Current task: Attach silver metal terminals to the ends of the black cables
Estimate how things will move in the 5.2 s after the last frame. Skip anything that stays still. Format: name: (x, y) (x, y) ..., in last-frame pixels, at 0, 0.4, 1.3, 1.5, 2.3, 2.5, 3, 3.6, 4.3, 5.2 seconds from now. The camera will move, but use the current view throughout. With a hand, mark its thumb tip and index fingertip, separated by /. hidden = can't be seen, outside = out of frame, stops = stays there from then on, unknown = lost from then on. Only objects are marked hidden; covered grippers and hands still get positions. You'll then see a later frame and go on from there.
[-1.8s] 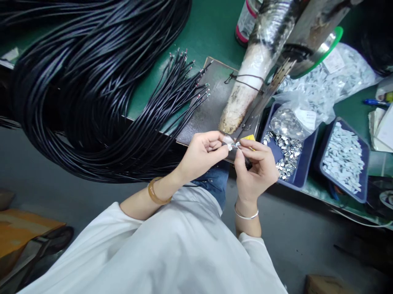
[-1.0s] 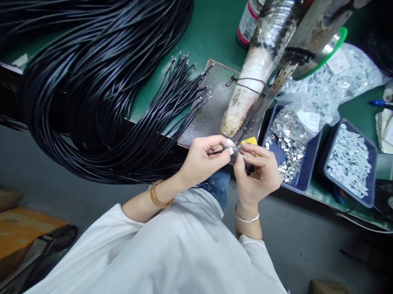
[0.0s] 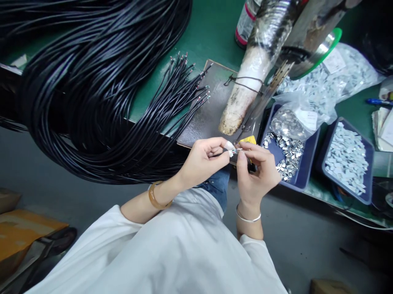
black cable: (217, 154) (212, 155) (214, 151) (216, 149) (221, 181) hidden hidden hidden hidden hidden
black cable: hidden hidden hidden hidden hidden hidden (149, 120) (218, 166) (217, 161) (215, 163)
silver metal terminal: (238, 151) (237, 154) (236, 148) (237, 147) (230, 182) hidden hidden hidden hidden hidden
silver metal terminal: hidden hidden hidden hidden hidden hidden hidden (287, 152) (238, 158) (236, 161)
thin solder wire: (253, 134) (260, 149) (252, 136) (252, 136) (280, 135) (288, 134) (282, 120) (290, 129) (254, 137) (256, 141)
left hand: (235, 155)/(233, 157) (231, 159)/(229, 165) (233, 151)/(234, 152) (234, 149)/(235, 151) (223, 183)/(222, 188) (210, 151)/(212, 146) (166, 111)/(161, 112) (235, 168)/(233, 169) (236, 163)/(235, 163) (236, 165)/(233, 163)
right hand: (239, 154)/(240, 153) (245, 162)/(248, 158) (242, 157)/(245, 157) (238, 154)/(241, 155) unknown

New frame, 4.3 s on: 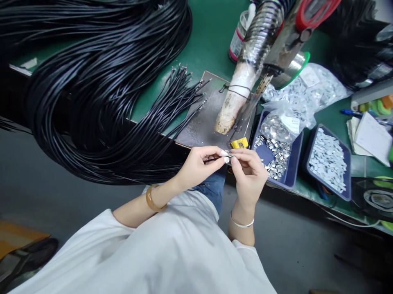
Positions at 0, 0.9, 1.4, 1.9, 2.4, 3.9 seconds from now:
black cable: (212, 158) (211, 160) (211, 160) (210, 157) (210, 152) (211, 147)
silver metal terminal: (232, 155) (230, 158) (229, 161) (228, 155) (229, 152) (229, 146)
left hand: (230, 160)/(229, 160) (230, 161)/(227, 160) (230, 165)/(227, 163) (228, 161)/(224, 159) (227, 154)/(226, 156) (226, 150)/(227, 149)
right hand: (233, 157)/(231, 157) (244, 160)/(241, 161) (243, 161)/(242, 165) (238, 161)/(239, 162) (229, 159)/(230, 161) (230, 153)/(231, 154)

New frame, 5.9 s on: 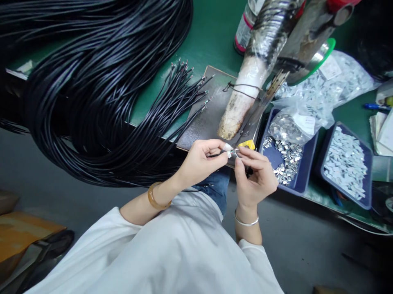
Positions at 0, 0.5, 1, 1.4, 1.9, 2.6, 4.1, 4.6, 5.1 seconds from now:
black cable: (215, 154) (215, 154) (212, 161) (214, 162) (213, 160) (215, 157) (216, 159) hidden hidden
silver metal terminal: (236, 152) (234, 153) (236, 156) (234, 162) (233, 158) (235, 152) (237, 155) hidden hidden
thin solder wire: (253, 137) (254, 138) (254, 146) (253, 148) (252, 142) (252, 138) (252, 139) (284, 145) (284, 127)
left hand: (232, 156)/(231, 157) (231, 156)/(232, 158) (228, 161)/(228, 164) (227, 163)/(226, 167) (228, 163)/(229, 166) (230, 158)/(229, 160) (231, 161)/(232, 163) (201, 146)/(203, 141) (159, 123)/(160, 126)
right hand: (236, 159)/(239, 159) (234, 159)/(237, 160) (236, 163)/(238, 164) (236, 167)/(238, 168) (235, 161)/(237, 161) (235, 158)/(236, 158) (248, 161)/(248, 162) (273, 165)/(278, 169) (274, 162)/(274, 166)

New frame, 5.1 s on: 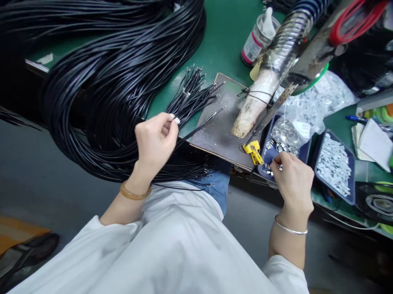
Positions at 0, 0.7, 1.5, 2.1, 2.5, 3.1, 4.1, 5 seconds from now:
black cable: (170, 123) (228, 158) (227, 159) (234, 160) (227, 166) (228, 163) (227, 156) (228, 153)
silver metal terminal: hidden (279, 165) (243, 157) (241, 159) (247, 162) (248, 162) (247, 159) (245, 154)
thin solder wire: (284, 131) (285, 147) (255, 141) (256, 139) (258, 139) (261, 142) (264, 147) (263, 142)
left hand: (178, 121)/(178, 124) (249, 164)/(243, 164) (240, 160)/(240, 163) (238, 161)/(237, 163) (246, 166)/(242, 167) (249, 162)/(241, 166) (246, 160)/(242, 160) (246, 156)/(241, 158)
right hand: (275, 162)/(275, 165) (282, 162)/(287, 169) (246, 160)/(244, 159) (245, 163)/(240, 161) (246, 163)/(245, 165) (248, 164)/(251, 159) (249, 167)/(255, 168) (244, 160)/(246, 161)

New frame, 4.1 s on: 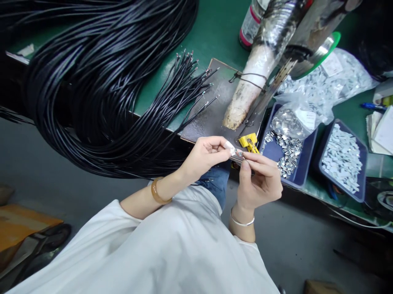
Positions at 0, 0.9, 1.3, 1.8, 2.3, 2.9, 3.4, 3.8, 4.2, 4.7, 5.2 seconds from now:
black cable: (217, 150) (218, 147) (220, 141) (219, 140) (221, 142) (220, 140) (221, 143) (221, 143) (219, 151) (217, 149) (220, 145)
silver metal terminal: (239, 153) (238, 147) (239, 141) (238, 141) (239, 141) (238, 139) (239, 142) (239, 142) (239, 148) (239, 149) (239, 142)
thin solder wire: (258, 139) (258, 134) (254, 128) (257, 128) (251, 131) (252, 129) (255, 132) (252, 130) (252, 133) (266, 148) (257, 130)
left hand: (238, 154)/(233, 154) (238, 150)/(233, 152) (234, 142)/(233, 145) (235, 142)/(234, 145) (237, 143)/(233, 147) (236, 143)/(233, 146) (236, 144)/(233, 145) (236, 143)/(233, 144) (238, 156)/(234, 154) (235, 151)/(234, 153) (235, 144)/(234, 148)
right hand: (242, 161)/(247, 163) (237, 154)/(239, 155) (239, 147)/(240, 145) (237, 148)/(240, 148) (238, 147)/(239, 147) (239, 145)/(239, 146) (239, 148)/(240, 150) (238, 147)/(240, 148) (242, 150)/(244, 152) (278, 165)/(291, 160) (239, 148)/(240, 148)

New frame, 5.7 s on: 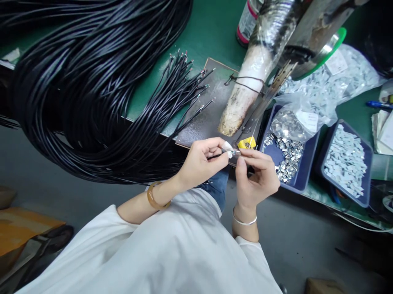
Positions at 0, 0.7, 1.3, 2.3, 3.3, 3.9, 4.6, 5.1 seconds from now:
black cable: hidden hidden hidden hidden (167, 136) (211, 162) (215, 161) (217, 164)
silver metal terminal: hidden hidden hidden hidden hidden (269, 156) (243, 158) (236, 161)
thin solder wire: (252, 137) (256, 142) (252, 136) (300, 172) (292, 125) (282, 122) (260, 141) (256, 140)
right hand: (238, 159)/(241, 160) (240, 159)/(244, 163) (236, 153)/(237, 156) (317, 184)/(320, 168) (281, 157)/(284, 161) (271, 158)/(273, 161) (247, 164)/(248, 167) (238, 164)/(237, 163)

